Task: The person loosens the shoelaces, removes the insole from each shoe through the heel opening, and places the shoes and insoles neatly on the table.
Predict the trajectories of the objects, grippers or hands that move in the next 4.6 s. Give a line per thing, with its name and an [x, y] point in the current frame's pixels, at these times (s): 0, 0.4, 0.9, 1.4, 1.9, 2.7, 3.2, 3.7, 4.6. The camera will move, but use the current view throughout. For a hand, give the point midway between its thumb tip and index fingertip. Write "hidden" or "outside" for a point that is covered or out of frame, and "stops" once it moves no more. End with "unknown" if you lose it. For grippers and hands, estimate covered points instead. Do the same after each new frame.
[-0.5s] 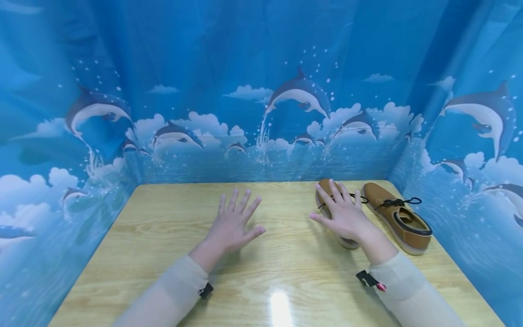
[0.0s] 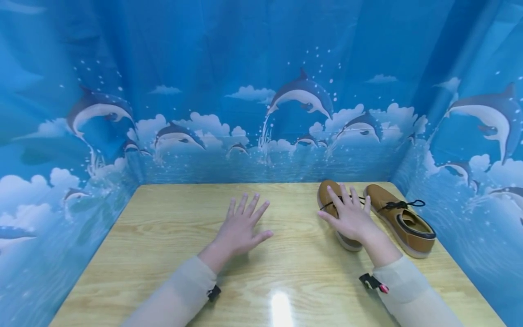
brown leather shoe: [342, 216] [342, 216] [342, 216] [342, 216] [340, 215] [328, 218] [323, 220] [317, 221] [311, 227]
black shoelace: [335, 203] [335, 203] [335, 203] [335, 203] [335, 204] [324, 209] [319, 211] [316, 215] [311, 219]
right hand: [323, 199] [328, 198] [331, 197] [331, 198] [330, 202] [319, 210] [315, 213] [308, 220] [305, 224]

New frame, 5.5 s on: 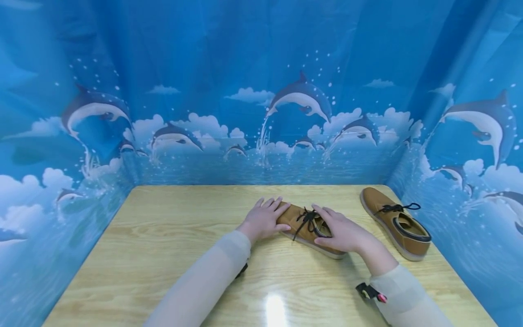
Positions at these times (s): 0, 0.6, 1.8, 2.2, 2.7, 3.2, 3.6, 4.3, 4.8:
brown leather shoe: [306, 228] [296, 229] [281, 236] [275, 241] stops
black shoelace: [307, 219] [299, 219] [283, 227] [277, 232] stops
right hand: [312, 222] [304, 223] [289, 231] [283, 235] [282, 236] [291, 235] [290, 236] [282, 217] [268, 217]

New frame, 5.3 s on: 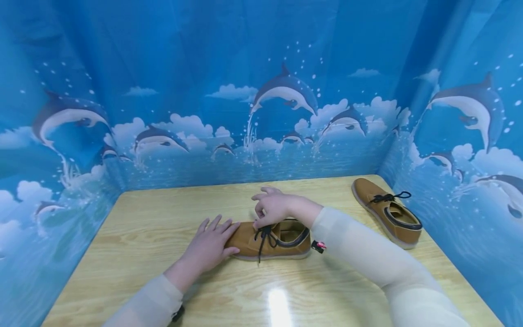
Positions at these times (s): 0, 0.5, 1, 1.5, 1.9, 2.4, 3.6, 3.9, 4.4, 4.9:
black shoelace: [266, 232] [265, 232] [264, 230] [264, 226] [264, 223] [268, 222] [267, 226] stops
right hand: [260, 225] [261, 227] [260, 225] [253, 204] [257, 185] [265, 171] [275, 211] [276, 211] [275, 204] [268, 211]

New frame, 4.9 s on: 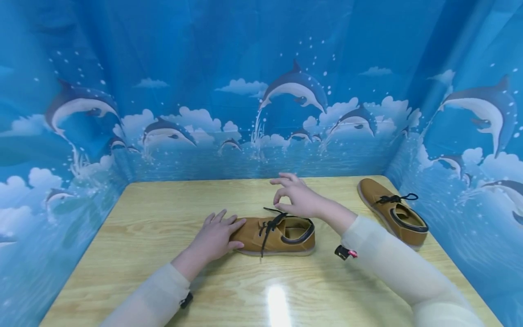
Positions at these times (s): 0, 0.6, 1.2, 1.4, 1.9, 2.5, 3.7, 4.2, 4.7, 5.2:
black shoelace: [272, 223] [272, 223] [266, 234] [265, 233] [262, 232] [270, 221] [275, 214] [273, 216] stops
right hand: [274, 208] [268, 224] [265, 238] [264, 239] [263, 238] [265, 214] [294, 150] [289, 175] [284, 195] [284, 203]

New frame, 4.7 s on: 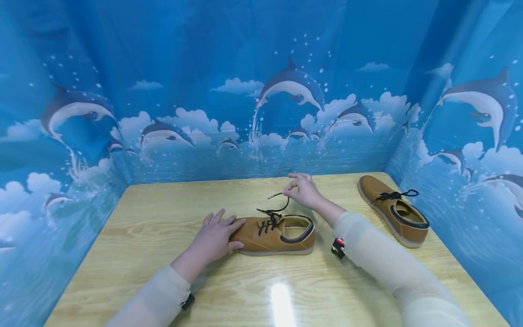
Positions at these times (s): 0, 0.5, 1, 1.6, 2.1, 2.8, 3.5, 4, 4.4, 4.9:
right hand: [283, 194] [283, 202] [284, 201] [284, 199] [284, 210] [274, 220] [271, 221] [271, 217] [270, 221] [271, 216]

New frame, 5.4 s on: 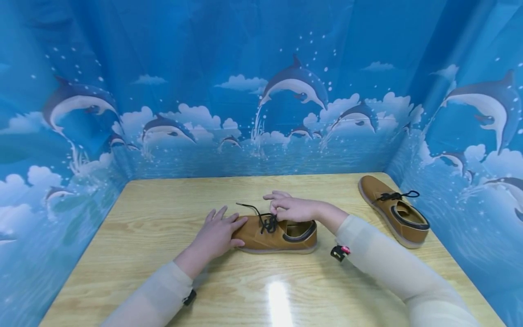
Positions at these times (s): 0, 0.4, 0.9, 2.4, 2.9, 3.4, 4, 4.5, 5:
black shoelace: [269, 221] [268, 221] [269, 219] [271, 218] [272, 214] [276, 211] [277, 212] [277, 213] [275, 216]
right hand: [276, 217] [275, 215] [271, 209] [269, 201] [274, 177] [280, 159] [285, 169] [285, 181] [289, 184]

